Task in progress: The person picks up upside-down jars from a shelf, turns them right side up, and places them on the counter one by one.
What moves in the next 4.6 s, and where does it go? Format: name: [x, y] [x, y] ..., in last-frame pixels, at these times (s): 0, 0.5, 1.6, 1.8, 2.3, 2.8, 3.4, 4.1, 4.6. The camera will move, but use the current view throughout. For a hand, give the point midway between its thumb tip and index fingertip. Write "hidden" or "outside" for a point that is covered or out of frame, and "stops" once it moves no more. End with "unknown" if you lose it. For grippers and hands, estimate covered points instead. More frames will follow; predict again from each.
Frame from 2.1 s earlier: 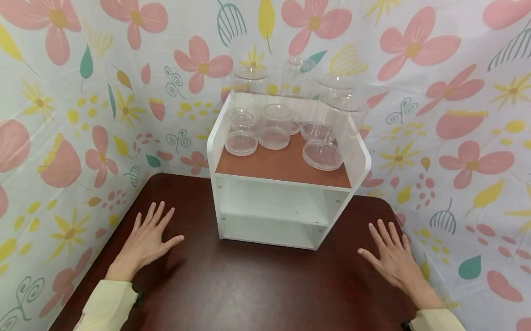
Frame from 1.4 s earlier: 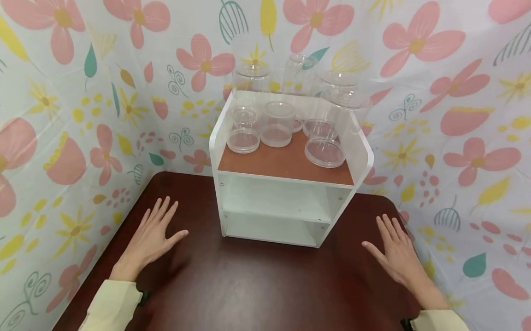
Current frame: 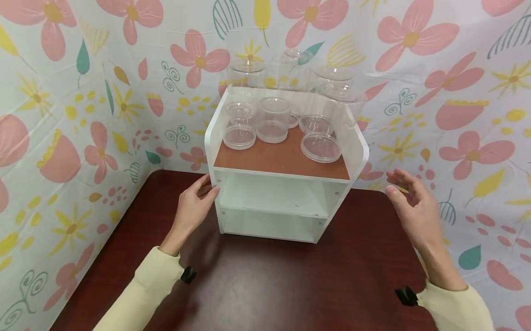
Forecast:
tall clear plastic jar: [332, 122] [332, 122] [332, 122] [332, 122] [331, 122] [332, 122] [333, 122] [341, 131] [347, 149]
right hand: [399, 179] [397, 156] [367, 111] [359, 109] [345, 107] [346, 103] [356, 100] [364, 109] [374, 128]

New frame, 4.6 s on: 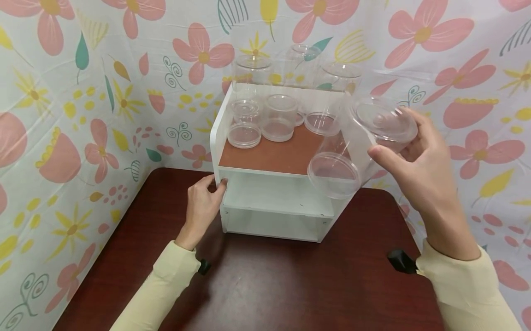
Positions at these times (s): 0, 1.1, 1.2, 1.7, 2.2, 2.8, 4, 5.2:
tall clear plastic jar: [358, 149] [364, 204] [359, 207] [347, 217] [336, 226] [324, 233] [312, 237] [301, 240]
left hand: [233, 178] [233, 178] [233, 179] [233, 178] [233, 178] [234, 178] [271, 231] [287, 251]
right hand: [389, 129] [398, 192] [396, 196] [383, 209] [372, 216] [357, 224] [344, 230] [333, 232]

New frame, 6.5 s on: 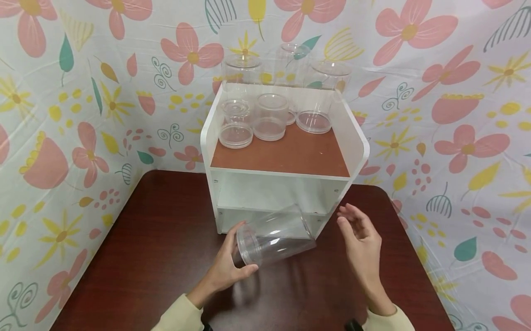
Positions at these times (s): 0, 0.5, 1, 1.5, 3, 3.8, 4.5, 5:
tall clear plastic jar: [275, 237] [266, 236] [256, 241] [243, 238] [250, 242] [260, 248] [267, 249] [268, 247]
left hand: [260, 243] [250, 239] [244, 237] [239, 225] [263, 231] [273, 240] [279, 241] [281, 238]
right hand: [351, 212] [354, 194] [350, 188] stops

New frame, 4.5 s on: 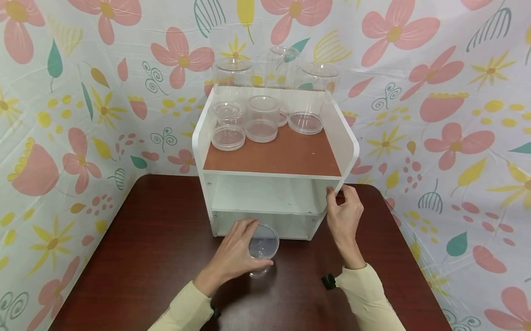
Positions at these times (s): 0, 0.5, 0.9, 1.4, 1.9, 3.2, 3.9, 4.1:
left hand: [274, 241] [276, 239] [274, 233] [257, 214] [240, 173] [234, 103] [237, 107] [238, 108]

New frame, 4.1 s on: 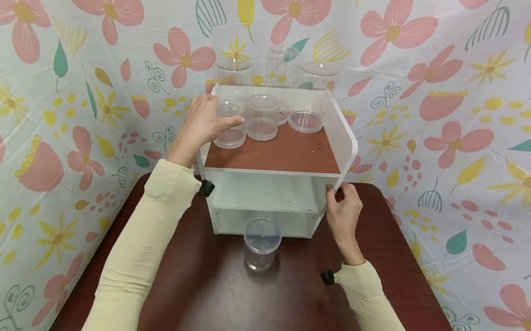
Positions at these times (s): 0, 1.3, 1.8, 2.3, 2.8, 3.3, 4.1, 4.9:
short clear plastic jar: [230, 124] [235, 125] [238, 135] [237, 155] [237, 179] [239, 198] [246, 213] [257, 222]
left hand: [238, 107] [243, 107] [244, 118] [240, 141] [239, 167] [243, 187] [248, 202] [260, 212]
right hand: [339, 186] [339, 186] [340, 186] [340, 185] [340, 185] [339, 185] [343, 193] [310, 220]

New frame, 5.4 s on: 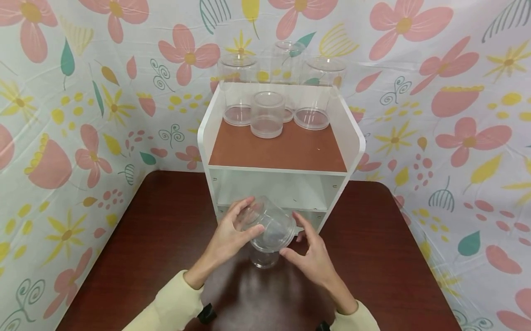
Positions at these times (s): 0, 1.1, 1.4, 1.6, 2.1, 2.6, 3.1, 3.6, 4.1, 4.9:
short clear plastic jar: [268, 223] [282, 226] [291, 224] [297, 223] [312, 220] [324, 220] [334, 218] [336, 216] [321, 224] [305, 236]
left hand: [268, 213] [253, 207] [238, 201] [226, 196] [214, 181] [223, 175] stops
right hand: [296, 231] [299, 229] [308, 227] [315, 225] [332, 221] [345, 218] [355, 215] [350, 214] [333, 222] [314, 234]

